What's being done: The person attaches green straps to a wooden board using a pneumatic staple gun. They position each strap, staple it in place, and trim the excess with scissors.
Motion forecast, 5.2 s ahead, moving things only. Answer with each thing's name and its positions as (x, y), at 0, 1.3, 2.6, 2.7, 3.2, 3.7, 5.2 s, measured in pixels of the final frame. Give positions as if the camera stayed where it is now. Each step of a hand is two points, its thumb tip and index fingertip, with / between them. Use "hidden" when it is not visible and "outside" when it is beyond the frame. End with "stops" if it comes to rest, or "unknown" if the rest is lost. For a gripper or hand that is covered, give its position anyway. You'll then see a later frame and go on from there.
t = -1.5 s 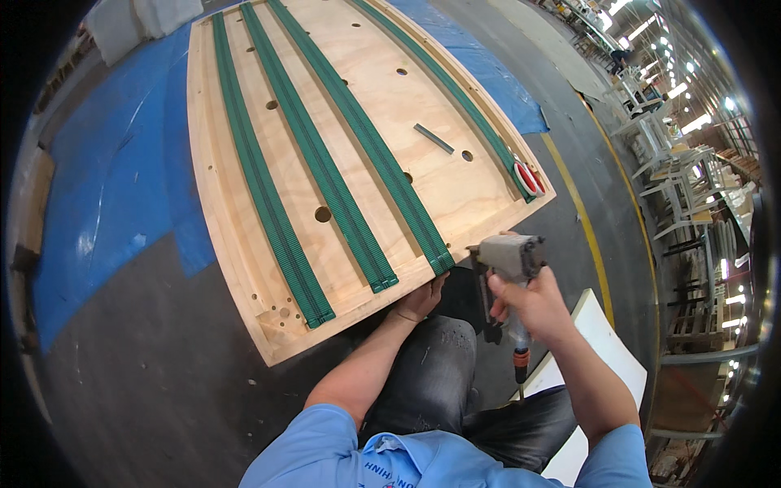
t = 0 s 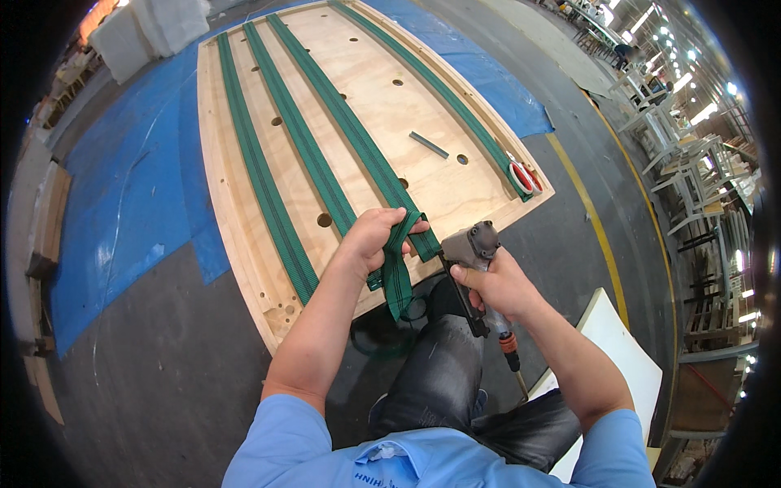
gray pneumatic staple gun: (473, 254) (551, 269) (488, 293) stops
red and white scissors: (522, 174) (522, 174) (519, 169) (516, 170) (505, 224) (490, 234) hidden
long green webbing strap: (395, 268) (397, 274) (420, 301) (419, 305) (400, 287) (400, 292) (431, 281)
left hand: (402, 208)/(416, 219) (419, 221)/(417, 225) (412, 220)/(401, 235) (409, 222)/(398, 236) (391, 213)/(401, 215) (389, 214)/(401, 216) (428, 259)/(425, 247)
right hand: (451, 268)/(458, 258) (540, 281)/(538, 271) (512, 181)/(515, 159) (514, 177)/(513, 158) (502, 239)/(492, 210) (486, 250)/(476, 223) (511, 294)/(518, 282)

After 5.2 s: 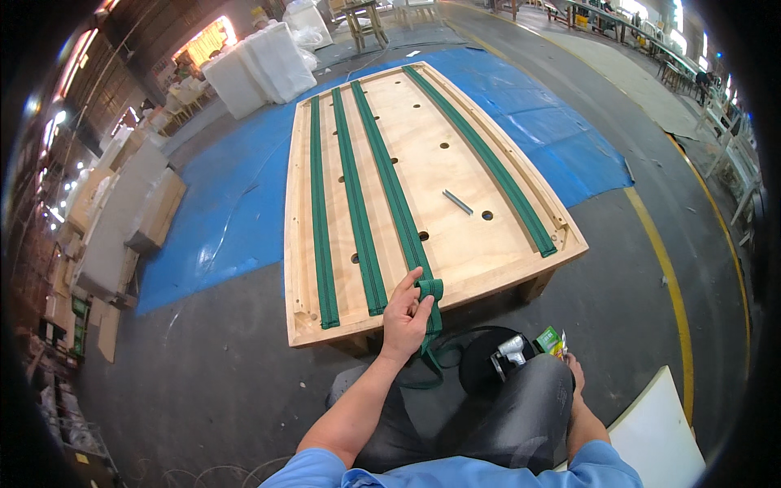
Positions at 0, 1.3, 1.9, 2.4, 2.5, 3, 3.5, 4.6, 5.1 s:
gray pneumatic staple gun: (510, 353) (520, 351) (627, 459) outside outside outside (426, 295) (438, 134) (444, 142)
long green webbing strap: (431, 320) (464, 328) (494, 427) hidden outside outside (379, 50) (358, 88) (354, 70)
left hand: (432, 300)/(431, 289) (463, 347)/(461, 345) outside/(573, 460) unknown
right hand: (559, 361)/(571, 350) (525, 366)/(533, 354) (592, 456)/(605, 438) outside outside (411, 486)/outside (412, 311)/(468, 331) (427, 133)/(439, 139) (437, 135)/(457, 140)

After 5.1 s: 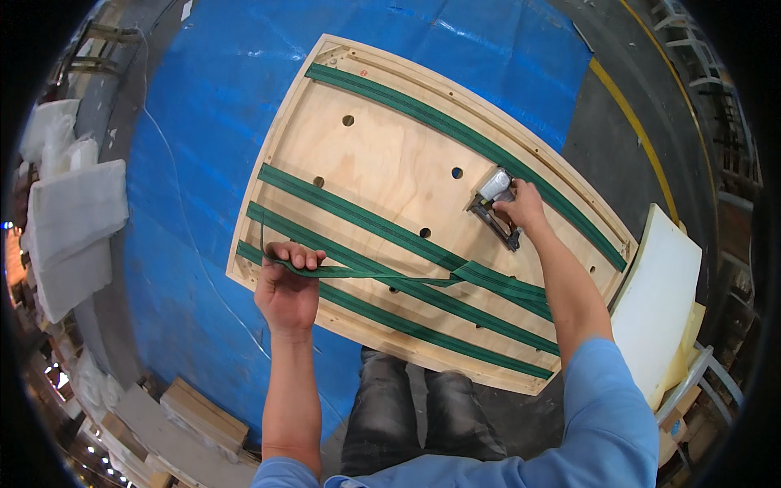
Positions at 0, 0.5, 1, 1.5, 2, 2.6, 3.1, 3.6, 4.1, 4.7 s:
long green webbing strap: (421, 281) (440, 266) (424, 287) (426, 255) (396, 230) (362, 207) (360, 187) (352, 179) (348, 175) (345, 174)
left hand: (278, 262)/(282, 257) (369, 351)/(388, 339) (324, 209)/(340, 196) (360, 216)/(377, 205) (315, 202)/(323, 205) (301, 172)/(301, 173) (273, 153)/(262, 155) (284, 143)/(279, 157) stops
right hand: (494, 200)/(510, 187) (512, 223)/(507, 235) (500, 337)/(504, 330) (384, 207)/(384, 206) (335, 194)/(334, 187) (305, 162)/(303, 159) (289, 130)/(291, 129) (291, 134)/(295, 129) (296, 109)/(306, 98) (296, 110)/(305, 98)

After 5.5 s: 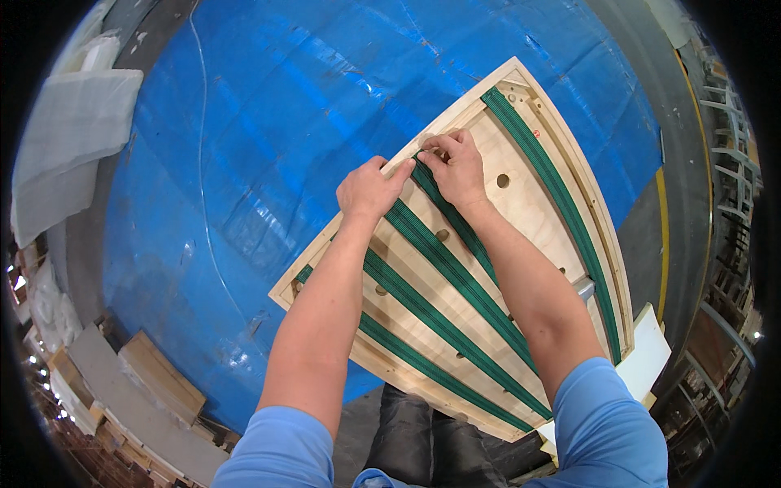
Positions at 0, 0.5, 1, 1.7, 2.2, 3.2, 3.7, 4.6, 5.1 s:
left hand: (414, 162)/(383, 169) (414, 161)/(382, 168) (413, 170)/(384, 168) (407, 161)/(383, 165) (388, 154)/(385, 164) (410, 160)/(386, 166) stops
right hand: (421, 154)/(425, 145) (421, 153)/(425, 147) (422, 152)/(425, 147) (421, 150)/(425, 146) (420, 150)/(425, 146) (420, 150)/(424, 147) (420, 151)/(423, 146) (443, 130)/(457, 117) (442, 132)/(460, 115)

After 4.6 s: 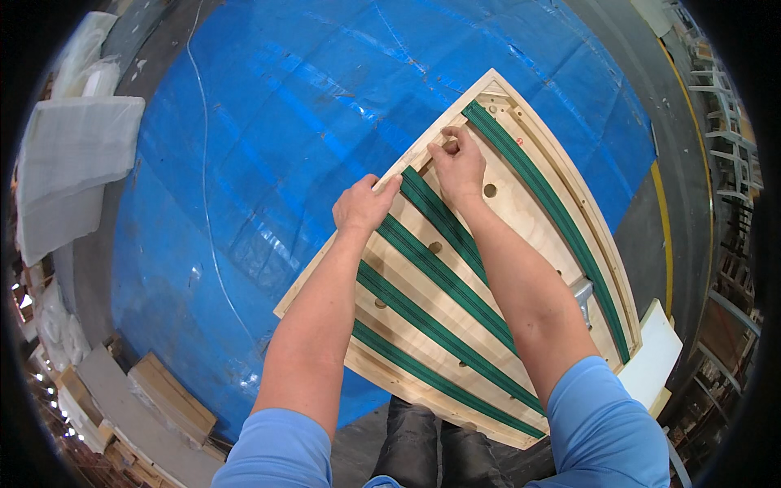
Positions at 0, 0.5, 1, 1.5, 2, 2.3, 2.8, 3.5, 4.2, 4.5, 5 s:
gray pneumatic staple gun: (582, 294) (582, 294) (582, 294) (582, 294) (582, 294) (582, 294) (582, 294) (576, 307) (433, 180) (416, 183) (417, 183)
long green webbing strap: (464, 244) (464, 245) (462, 245) (451, 232) (449, 234) (447, 234) (472, 266) (482, 263) (483, 257) stops
right hand: (430, 146)/(442, 132) (429, 148)/(445, 130) (427, 148)/(444, 130) (427, 143)/(443, 127) (407, 164)/(428, 131) (406, 164)/(423, 130) (514, 248)/(524, 227) (580, 313)/(585, 293) (440, 191)/(446, 180) (429, 192)/(434, 180) (429, 191)/(430, 173)

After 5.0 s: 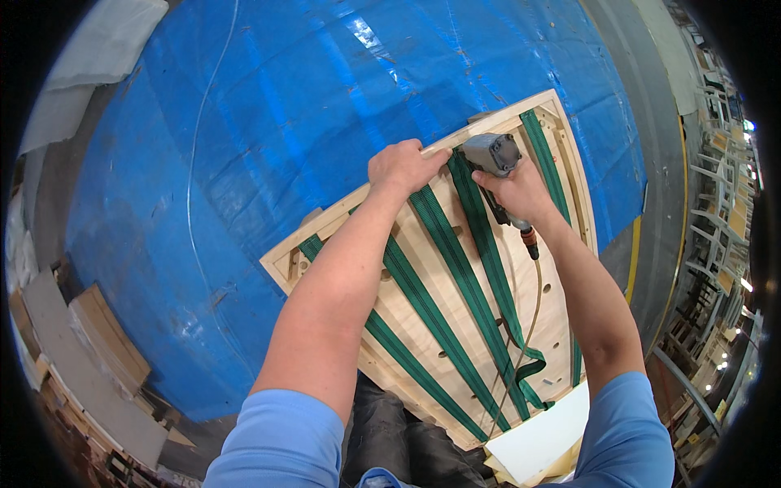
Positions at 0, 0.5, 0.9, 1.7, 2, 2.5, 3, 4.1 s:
gray pneumatic staple gun: (493, 162) (482, 168) (483, 169) (479, 175) (489, 171) (510, 176) (565, 417) (515, 477)
long green webbing strap: (487, 254) (491, 256) (492, 257) (493, 258) (491, 264) (491, 264) (491, 264) (533, 393)
left hand: (448, 153)/(419, 161) (448, 163)/(424, 151) (447, 165)/(425, 150) (446, 166)/(425, 150) (447, 168)/(425, 154) (449, 167)/(424, 156) (432, 159)/(423, 153) (552, 400)/(556, 400)
right hand: (475, 174)/(477, 158) (469, 180)/(471, 163) (470, 181)/(471, 161) (467, 186)/(468, 162) (473, 181)/(475, 161) (493, 188)/(498, 173) (540, 419)/(562, 396) (497, 472)/(515, 465)

